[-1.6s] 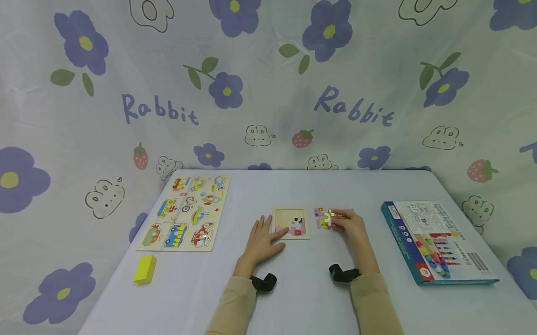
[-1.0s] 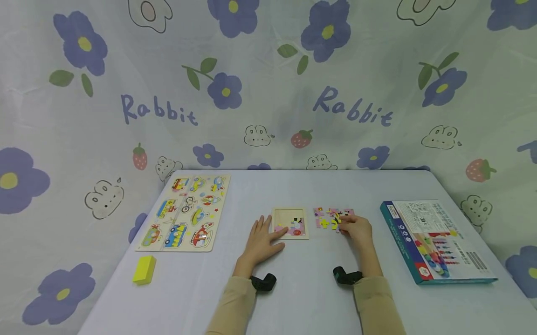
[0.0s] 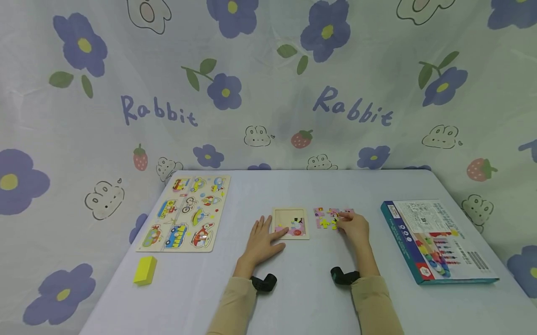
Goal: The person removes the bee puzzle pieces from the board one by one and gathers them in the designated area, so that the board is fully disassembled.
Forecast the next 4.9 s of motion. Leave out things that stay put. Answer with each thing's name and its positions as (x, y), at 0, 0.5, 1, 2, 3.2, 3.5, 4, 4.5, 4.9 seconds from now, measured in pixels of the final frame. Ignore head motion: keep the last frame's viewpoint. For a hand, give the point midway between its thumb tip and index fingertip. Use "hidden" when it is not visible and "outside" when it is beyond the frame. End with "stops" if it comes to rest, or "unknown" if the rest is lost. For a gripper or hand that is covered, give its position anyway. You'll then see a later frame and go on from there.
black-striped bee puzzle piece: (298, 221) (298, 221) (298, 221) (299, 219) (346, 217) (349, 221) stops
right hand: (335, 220) (308, 214) (298, 221) (298, 220) (350, 215) (353, 223) (353, 225) (335, 212) (312, 211)

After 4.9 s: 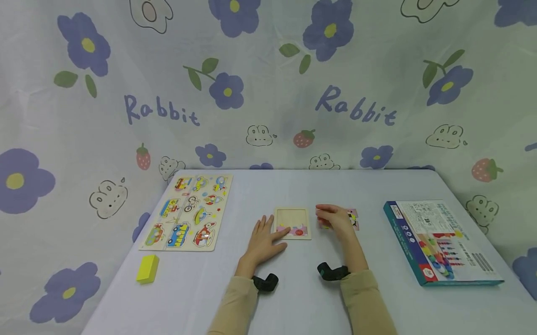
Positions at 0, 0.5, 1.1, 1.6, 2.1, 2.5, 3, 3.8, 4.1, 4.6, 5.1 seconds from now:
pink corner puzzle piece: (281, 229) (281, 229) (281, 229) (282, 231) (282, 230) (283, 227) (303, 221) (325, 235) stops
left hand: (283, 239) (283, 237) (279, 233) (275, 230) stops
right hand: (314, 211) (296, 217) (286, 223) (279, 234) (278, 233) (280, 228) (302, 220) (324, 233) (325, 236) (323, 232) (302, 224)

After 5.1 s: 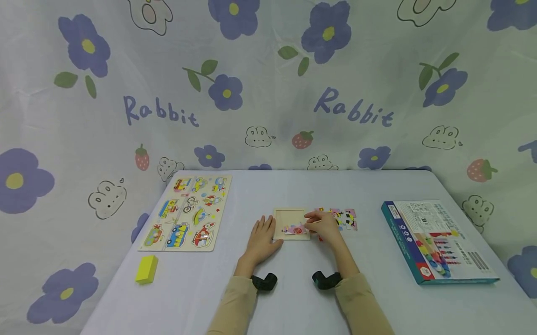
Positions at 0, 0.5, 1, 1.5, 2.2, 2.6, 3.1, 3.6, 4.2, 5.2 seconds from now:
pale pink edge puzzle piece: (289, 230) (289, 231) (289, 229) (308, 223) (340, 233) stops
red-flower corner puzzle piece: (300, 230) (300, 230) (300, 230) (300, 230) (300, 230) (300, 230) (300, 230) (300, 230) (301, 228) (320, 222)
right hand: (301, 223) (285, 233) (287, 230) (308, 222) (340, 232) (342, 237) (341, 237) (323, 223) (297, 231) (318, 220)

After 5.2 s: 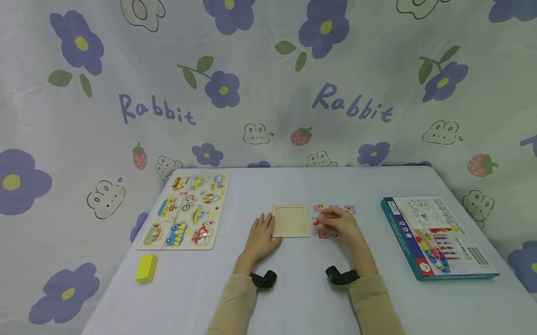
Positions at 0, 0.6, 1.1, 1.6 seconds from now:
red-flower corner puzzle piece: (319, 220) (357, 228) (357, 232) (356, 233)
right hand: (317, 217) (356, 225) (357, 232) (356, 233)

